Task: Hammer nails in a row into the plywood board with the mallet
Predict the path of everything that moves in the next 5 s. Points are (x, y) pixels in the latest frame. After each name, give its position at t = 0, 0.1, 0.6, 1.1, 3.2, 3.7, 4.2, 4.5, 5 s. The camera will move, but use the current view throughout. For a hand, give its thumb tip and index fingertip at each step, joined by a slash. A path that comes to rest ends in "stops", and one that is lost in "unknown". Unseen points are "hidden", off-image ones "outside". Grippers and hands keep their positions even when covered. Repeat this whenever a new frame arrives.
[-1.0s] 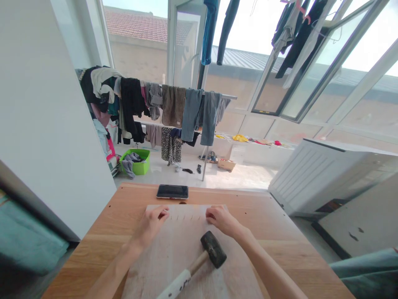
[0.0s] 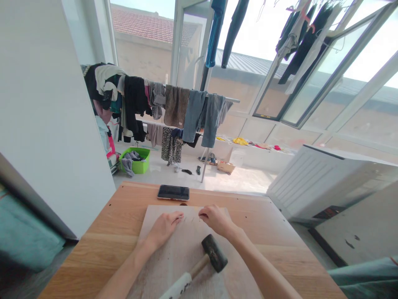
black mallet with white-wrapped handle: (200, 267) (200, 267) (200, 267) (200, 267) (200, 267) (213, 281) (242, 268) (233, 269) (236, 274)
bunch of silver nails: (181, 218) (180, 218) (186, 218) (170, 246) (184, 261) stops
left hand: (181, 219)/(186, 218) (183, 218)/(187, 217) (187, 219)/(191, 216) (166, 237)/(171, 225) (138, 286)/(143, 269) (183, 254)/(182, 232) (177, 263)/(180, 256) (172, 274)/(175, 266) (170, 276)/(183, 265)
right hand: (203, 216)/(201, 224) (200, 215)/(199, 224) (193, 220)/(187, 225) (176, 244)/(167, 243) (219, 296)/(215, 279) (200, 290)/outside (236, 286)/(243, 293) (231, 285)/(239, 287) (233, 289)/(237, 285)

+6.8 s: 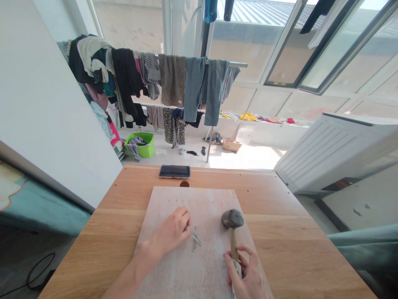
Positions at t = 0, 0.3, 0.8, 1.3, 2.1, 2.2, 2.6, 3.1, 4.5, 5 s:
black mallet with white-wrapped handle: (234, 241) (234, 241) (233, 240) (233, 240) (233, 240) (233, 240) (238, 237) (239, 236) (240, 216) (237, 217)
single silver nail: hidden hidden hidden hidden hidden (200, 236) (206, 212) (222, 201) stops
left hand: (185, 229)/(190, 230) (185, 227)/(188, 228) (183, 240)/(187, 243) (182, 240)/(189, 245) (180, 255)/(189, 259) (183, 257)/(192, 261) (206, 216)/(208, 211) (224, 201)/(228, 201) (222, 202)/(227, 198) (222, 202)/(227, 198)
right hand: (228, 252)/(237, 251) (227, 252)/(237, 250) (227, 252)/(237, 250) (227, 253)/(236, 251) (227, 252)/(236, 251) (228, 251)/(237, 247) (233, 244)/(229, 240) (233, 241)/(230, 248) (240, 216)/(234, 212) (238, 219)/(230, 212)

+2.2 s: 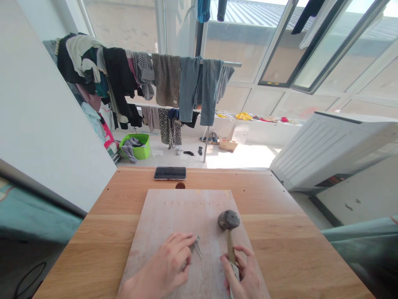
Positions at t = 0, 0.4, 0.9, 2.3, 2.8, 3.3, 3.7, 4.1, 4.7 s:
black mallet with white-wrapped handle: (230, 242) (234, 239) (236, 238) (237, 217) (234, 218) (232, 220) (233, 220) (232, 220) (235, 221)
single silver nail: (196, 240) (202, 214) (218, 203) (219, 200) (220, 200) (219, 200) (219, 200) (219, 200) (216, 204)
left hand: (179, 262)/(188, 266) (202, 218)/(204, 213) (220, 202)/(224, 202) (218, 203)/(223, 199) (219, 203)/(223, 199) (219, 203)/(224, 198) (219, 204)/(224, 198) (219, 204)/(224, 198) (215, 213)/(218, 206)
right hand: (225, 254)/(234, 249) (229, 247)/(226, 242) (230, 243)/(227, 250) (236, 217)/(230, 213) (234, 221)/(227, 213) (232, 223)/(225, 215) (232, 224)/(226, 216) (231, 224)/(225, 215) (235, 223)/(228, 213)

